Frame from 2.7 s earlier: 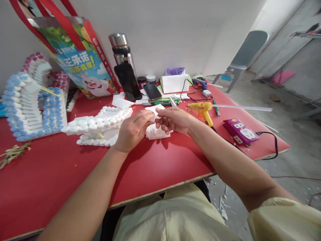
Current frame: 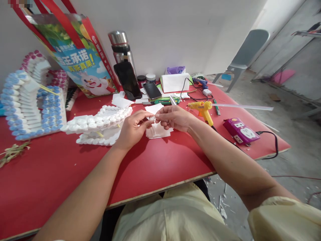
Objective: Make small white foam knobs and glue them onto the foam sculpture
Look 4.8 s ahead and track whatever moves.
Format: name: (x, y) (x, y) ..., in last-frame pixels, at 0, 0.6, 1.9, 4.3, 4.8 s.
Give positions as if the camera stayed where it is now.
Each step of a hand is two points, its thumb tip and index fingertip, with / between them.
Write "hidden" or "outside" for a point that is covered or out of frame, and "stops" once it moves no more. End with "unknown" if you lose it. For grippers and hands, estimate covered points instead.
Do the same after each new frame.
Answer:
small white foam knob: (153, 118) (152, 118) (152, 119) (147, 116) (145, 116)
left hand: (154, 121)/(156, 118) (156, 120)/(154, 117) (156, 121)/(153, 116) (147, 117)/(147, 116) (148, 119)/(150, 117)

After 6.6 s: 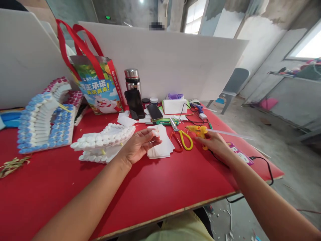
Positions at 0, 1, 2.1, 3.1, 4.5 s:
yellow hot glue gun: (200, 133) (175, 135) (173, 138) (173, 137) (175, 136)
left hand: (154, 133)/(155, 134) (148, 135)/(148, 136) stops
right hand: (196, 137)/(199, 138) (171, 138)/(173, 147) (168, 142)/(174, 149) (168, 142)/(175, 150) (170, 141)/(177, 149)

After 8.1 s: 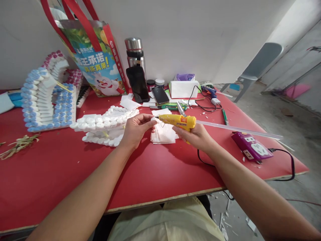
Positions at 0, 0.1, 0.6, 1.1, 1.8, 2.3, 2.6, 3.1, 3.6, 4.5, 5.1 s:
small white foam knob: (154, 120) (154, 120) (154, 119) (157, 121) (158, 122) (160, 123) (162, 123) (161, 123) (160, 123) (158, 123) (157, 124)
yellow hot glue gun: (180, 123) (179, 123) (196, 121) (214, 116) (212, 118) stops
left hand: (159, 122)/(154, 118) (159, 122)/(155, 118) (159, 121)/(154, 118) (160, 123)/(157, 120) (161, 124)/(158, 122) (163, 125)/(160, 123) (164, 126)/(161, 124) (163, 126)/(161, 124) (162, 124)/(159, 123) (162, 125)/(157, 124) (162, 125)/(154, 126)
right hand: (174, 128)/(182, 137) (174, 129)/(182, 138) (189, 126)/(195, 137) (205, 117)/(214, 126) (177, 122)/(173, 121) (164, 121)/(163, 123) (164, 121)/(163, 123) (165, 123)/(163, 124) (167, 122)/(160, 125) (170, 127)/(157, 126) (169, 131)/(155, 124)

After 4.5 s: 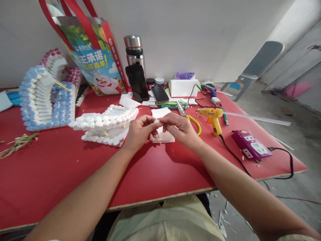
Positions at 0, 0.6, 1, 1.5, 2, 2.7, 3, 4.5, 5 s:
left hand: (162, 124)/(156, 123) (161, 124)/(154, 124) (161, 124)/(154, 125) (161, 122)/(153, 123) (163, 126)/(158, 126) (164, 127)/(164, 121) (163, 126)/(163, 122) stops
right hand: (170, 126)/(157, 124) (169, 130)/(154, 123) (168, 131)/(154, 123) (170, 130)/(155, 126) (171, 131)/(160, 130) (167, 116)/(169, 122) (163, 122)/(166, 124) stops

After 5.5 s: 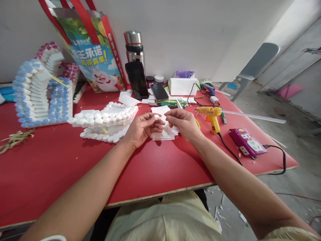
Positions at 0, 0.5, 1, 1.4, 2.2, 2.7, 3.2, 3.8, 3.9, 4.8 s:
small white foam knob: (161, 118) (164, 119) (158, 118) (157, 117) (151, 111) (152, 112) (154, 113) (155, 114) (155, 115) (162, 122)
scissors with red and yellow handles: (182, 110) (182, 110) (184, 117) (187, 112) (171, 123) (170, 124) (171, 122) (184, 119) (184, 120) (179, 128)
left hand: (159, 117)/(160, 117) (161, 121)/(164, 119) (157, 116)/(161, 117) (157, 118)/(160, 115) (155, 115)/(152, 113) (157, 115)/(155, 114) (156, 115)/(154, 111) (155, 115)/(157, 112) (155, 113)/(157, 116) (165, 124)/(168, 118)
right hand: (166, 117)/(166, 116) (168, 113)/(169, 117) (184, 120)/(188, 119) (186, 121)/(189, 112) (168, 135)/(169, 121) (165, 133)/(168, 121) (164, 128)/(170, 123) (182, 122)/(185, 117) (182, 124)/(187, 119) (163, 123)/(168, 124)

